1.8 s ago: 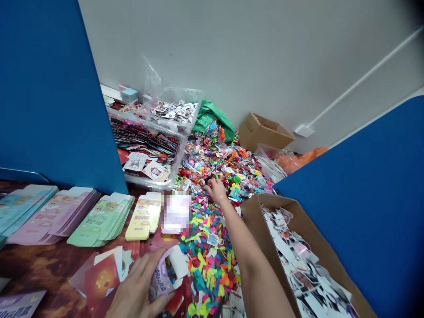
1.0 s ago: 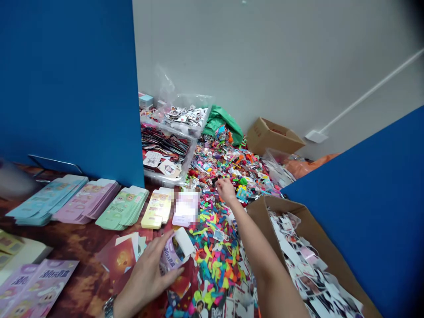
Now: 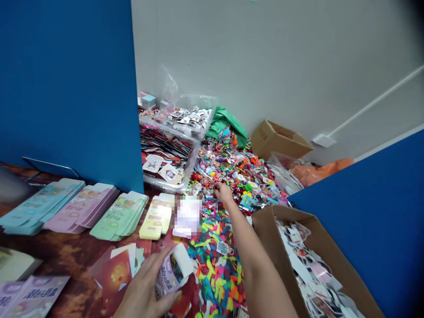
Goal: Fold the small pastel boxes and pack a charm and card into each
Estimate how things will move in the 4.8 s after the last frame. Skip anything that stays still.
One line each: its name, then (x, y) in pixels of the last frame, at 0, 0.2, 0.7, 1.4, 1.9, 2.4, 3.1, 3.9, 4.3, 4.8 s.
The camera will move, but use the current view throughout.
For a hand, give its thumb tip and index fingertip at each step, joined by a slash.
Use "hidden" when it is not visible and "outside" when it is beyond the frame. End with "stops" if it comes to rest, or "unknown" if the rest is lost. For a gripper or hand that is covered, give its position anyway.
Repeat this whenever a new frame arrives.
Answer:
small purple printed box: (173, 271) (174, 272) (176, 272) (173, 267) (162, 278) (156, 302) outside outside outside outside
small dark charm: hidden hidden hidden (212, 192) (173, 253) (168, 284) hidden hidden hidden hidden
left hand: (169, 285)/(171, 247) (171, 287)/(173, 248) (171, 287)/(174, 248) (173, 279)/(171, 243) (172, 285)/(165, 247) (168, 295)/(161, 254) (166, 309)/(166, 271) (165, 313)/(159, 268) outside/(151, 271) outside/(149, 277)
right hand: (216, 190)/(214, 186) (212, 189)/(210, 181) (209, 191)/(210, 188) (211, 191)/(213, 192) (172, 255)/(177, 251) (179, 274)/(175, 263) (179, 301)/(168, 293) (174, 310)/(161, 304) (175, 316)/outside outside/(163, 310)

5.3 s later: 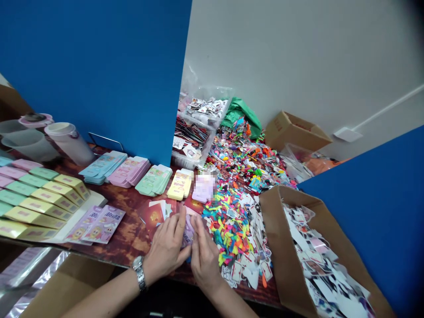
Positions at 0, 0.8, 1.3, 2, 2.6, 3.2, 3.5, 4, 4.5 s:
small purple printed box: (189, 228) (151, 229) (121, 224) (113, 236) stops
small purple printed box: (203, 188) (203, 188) (200, 189) (190, 212) (189, 220) (188, 224) (185, 226) (178, 214) (180, 215)
red card in clear sleeve: hidden hidden hidden hidden hidden hidden hidden (196, 224) (205, 213)
left hand: (190, 238)/(185, 208) (157, 233)/(147, 206) (136, 224)/(128, 201) (190, 220)/(184, 197) (187, 230)/(188, 200) (187, 231)/(185, 200) (192, 235)/(182, 197) (182, 226)/(175, 199) (177, 223)/(174, 204)
right hand: (196, 240)/(199, 218) (194, 209)/(196, 191) (201, 194)/(203, 175) (199, 216)/(197, 208) (196, 215)/(192, 212) (200, 219)/(196, 207) (198, 212)/(194, 208) (202, 225)/(203, 220) (219, 219)/(209, 214)

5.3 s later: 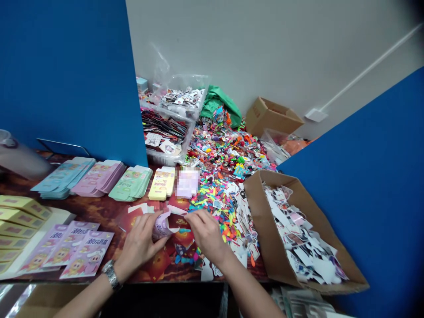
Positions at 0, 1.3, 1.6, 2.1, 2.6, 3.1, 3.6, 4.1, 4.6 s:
small purple printed box: (163, 226) (183, 223) (180, 220) (183, 218) (183, 210) (184, 214) (179, 208) (173, 207) (169, 224)
small wrapped charm: hidden hidden hidden hidden hidden hidden (214, 162) (189, 196) hidden
left hand: (166, 233)/(164, 212) (183, 230)/(182, 209) (180, 229)/(178, 208) (182, 229)/(179, 206) (181, 224)/(179, 200) (182, 227)/(180, 203) (179, 219)/(174, 197) (179, 218)/(168, 193) (176, 231)/(172, 205)
right hand: (191, 219)/(184, 218) (192, 219)/(189, 223) (191, 218)/(186, 215) (221, 170)/(218, 168) (217, 162)/(219, 160) (214, 162)/(216, 159) (213, 161)/(213, 161) (190, 202)/(183, 193) (183, 220)/(174, 215)

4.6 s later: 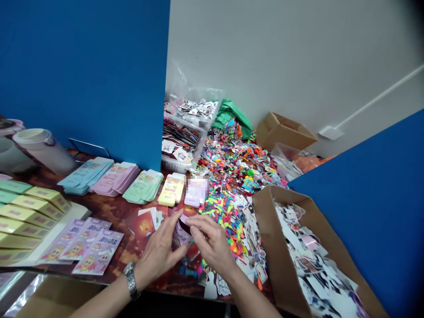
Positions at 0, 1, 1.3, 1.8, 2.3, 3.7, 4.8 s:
small purple printed box: (182, 231) (126, 246) (117, 239) (112, 248) stops
small purple printed box: (195, 192) (195, 192) (194, 194) (187, 216) (187, 224) (172, 232) (177, 227)
left hand: (184, 239)/(182, 212) (131, 255)/(131, 229) (128, 240)/(126, 217) (194, 224)/(179, 195) (187, 233)/(186, 210) (182, 241)/(174, 208) (172, 235)/(176, 213)
right hand: (193, 229)/(185, 223) (195, 201)/(194, 186) (194, 199)/(195, 179) (194, 209)/(189, 201) (194, 233)/(188, 225) (187, 231)/(185, 221) (203, 228)/(192, 220)

